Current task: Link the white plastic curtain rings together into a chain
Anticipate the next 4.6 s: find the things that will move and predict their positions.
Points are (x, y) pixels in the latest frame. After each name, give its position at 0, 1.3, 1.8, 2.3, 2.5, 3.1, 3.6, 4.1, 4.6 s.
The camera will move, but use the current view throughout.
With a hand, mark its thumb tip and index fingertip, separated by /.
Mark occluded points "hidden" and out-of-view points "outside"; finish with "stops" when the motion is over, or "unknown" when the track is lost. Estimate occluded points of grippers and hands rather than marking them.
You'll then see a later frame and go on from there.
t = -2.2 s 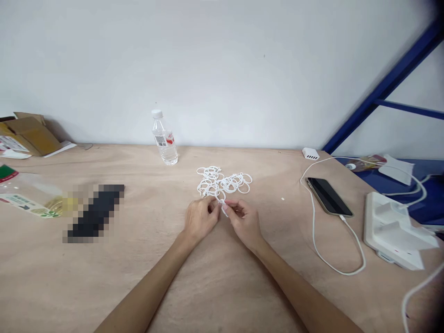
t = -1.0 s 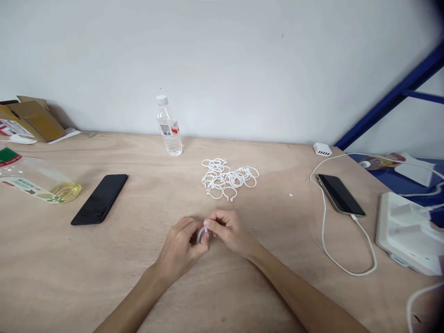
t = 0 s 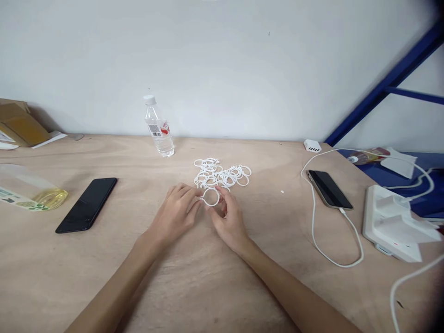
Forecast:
white plastic curtain ring: (211, 196) (199, 206) (207, 214) (210, 212) (207, 213) (203, 214) (203, 213) (202, 215) (188, 205)
left hand: (200, 200)/(204, 198) (211, 209)/(202, 196) (217, 220)/(212, 203) (218, 216)/(216, 213) (217, 216)/(214, 219) (214, 215)/(215, 219) (214, 214)/(214, 216) (213, 214)/(214, 220) (188, 208)/(199, 196)
right hand: (210, 205)/(212, 189) (216, 200)/(211, 198) (208, 208)/(205, 208) (214, 202)/(209, 206) (213, 203)/(209, 209) (212, 203)/(212, 211) (213, 203)/(210, 209) (211, 203)/(211, 214) (232, 201)/(224, 193)

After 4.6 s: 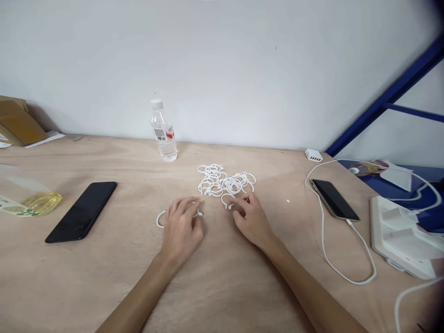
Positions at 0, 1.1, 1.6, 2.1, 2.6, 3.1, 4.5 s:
white plastic curtain ring: (194, 214) (178, 207) stops
white plastic curtain ring: (228, 200) (218, 220) (217, 223) (184, 206) (187, 206) stops
white plastic curtain ring: hidden hidden hidden hidden (237, 194) (248, 198) (214, 225)
left hand: (193, 217)/(204, 203) (222, 225)/(221, 225) (222, 227)/(222, 219) (187, 217)/(196, 198) (203, 223)/(217, 210) (205, 222)/(217, 210) (218, 226)/(221, 220)
right hand: (238, 209)/(229, 201) (221, 212)/(214, 219) (220, 212)/(214, 217) (237, 201)/(234, 191) (237, 200)/(232, 198) (244, 197)/(243, 196) (221, 211)/(218, 220)

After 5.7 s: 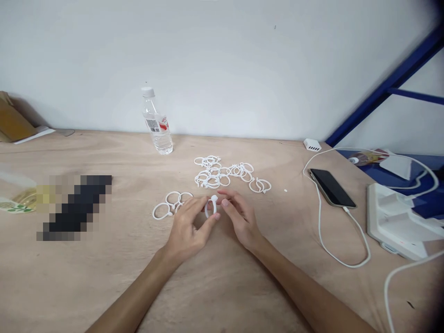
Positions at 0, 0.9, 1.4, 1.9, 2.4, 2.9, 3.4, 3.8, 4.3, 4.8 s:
white plastic curtain ring: (212, 206) (195, 207) (198, 212) stops
white plastic curtain ring: hidden hidden (228, 188) (222, 191) (217, 197) (215, 202) (215, 213) (212, 212) (197, 202) (205, 199)
left hand: (216, 214)/(215, 203) (196, 216)/(208, 202) (206, 211)/(213, 199) (207, 211)/(213, 199) (205, 210)/(212, 197) (217, 215)/(213, 197) (218, 218)/(217, 205) (214, 217)/(214, 204) (201, 208)/(205, 191) (207, 208)/(209, 191)
right hand: (223, 201)/(217, 194) (223, 200)/(218, 192) (233, 191)/(232, 187) (229, 194)/(224, 185) (225, 205)/(207, 202) (218, 203)/(215, 193) (217, 202)/(213, 204) (219, 199)/(215, 205) (226, 197)/(222, 199) (220, 200)/(222, 202)

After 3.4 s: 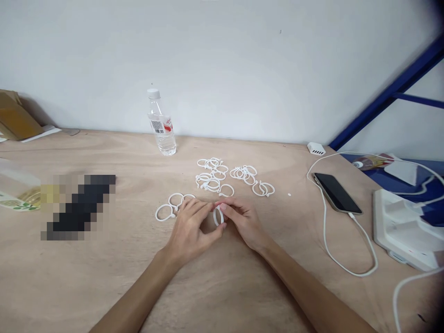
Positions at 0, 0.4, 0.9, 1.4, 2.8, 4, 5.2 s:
white plastic curtain ring: (219, 216) (216, 215) (200, 204) (208, 202) (208, 202) hidden hidden
white plastic curtain ring: (226, 191) (226, 191) (226, 194) (226, 193) (203, 210) hidden hidden
white plastic curtain ring: hidden hidden hidden hidden hidden (215, 194) (228, 196)
white plastic curtain ring: hidden hidden hidden hidden hidden (219, 193) (230, 194)
white plastic curtain ring: hidden hidden hidden hidden hidden (227, 193) (235, 188)
left hand: (221, 221)/(220, 208) (217, 220)/(217, 207) (204, 211)/(209, 193) (210, 211)/(212, 193) (204, 220)/(216, 202) (191, 210)/(202, 201) (209, 213)/(214, 204)
right hand: (220, 204)/(216, 207) (222, 202)/(218, 208) (229, 199)/(225, 202) (224, 203)/(225, 204) (221, 203)/(215, 201) (226, 199)/(223, 198) (238, 189)/(236, 193)

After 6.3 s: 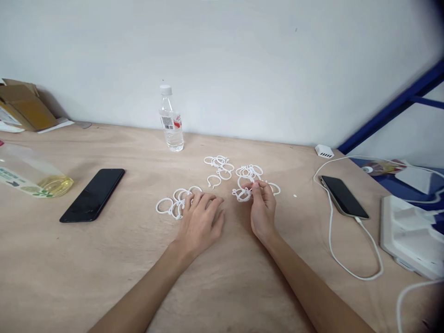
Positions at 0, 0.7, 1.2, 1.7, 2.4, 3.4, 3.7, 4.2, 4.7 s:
white plastic curtain ring: (241, 194) (242, 193) (237, 203) (226, 197) (226, 203) (204, 208) stops
white plastic curtain ring: (243, 193) hidden hidden (240, 196) (240, 192) (237, 195) (241, 197) (251, 202) (247, 205)
white plastic curtain ring: (246, 184) (255, 184) (243, 194) (241, 192) (241, 190) (237, 193) (241, 194) stops
left hand: (222, 210)/(224, 202) (234, 202)/(243, 192) (230, 210)/(247, 185) (231, 203)/(232, 189) (231, 206)/(234, 200) (241, 222)/(248, 207) (239, 220)/(245, 209) (242, 223)/(245, 212) (237, 217)/(249, 209)
right hand: (255, 183)/(249, 185) (261, 185)/(256, 185) (244, 194)/(246, 207) (247, 195)/(243, 191) (237, 198)/(232, 203) (244, 191)/(239, 192) (246, 190)/(245, 191) (249, 186)/(249, 186) (246, 188)/(247, 188)

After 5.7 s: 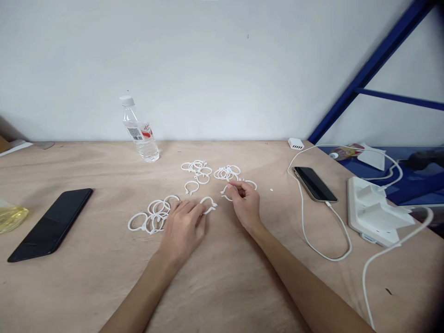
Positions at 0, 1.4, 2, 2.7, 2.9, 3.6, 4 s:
white plastic curtain ring: (207, 204) hidden (188, 221) stops
white plastic curtain ring: (228, 191) (214, 194) (207, 194) (201, 202) (204, 208) (182, 213) (188, 222)
left hand: (203, 213)/(205, 217) (205, 212)/(209, 209) (205, 210)/(197, 186) (202, 210)/(205, 197) (207, 214)/(210, 211) (182, 211)/(191, 205) (186, 198)/(192, 189)
right hand: (228, 186)/(226, 184) (212, 199)/(210, 203) (212, 199)/(210, 204) (210, 199)/(205, 197) (209, 199)/(205, 202) (213, 194)/(209, 198) (212, 193)/(208, 199)

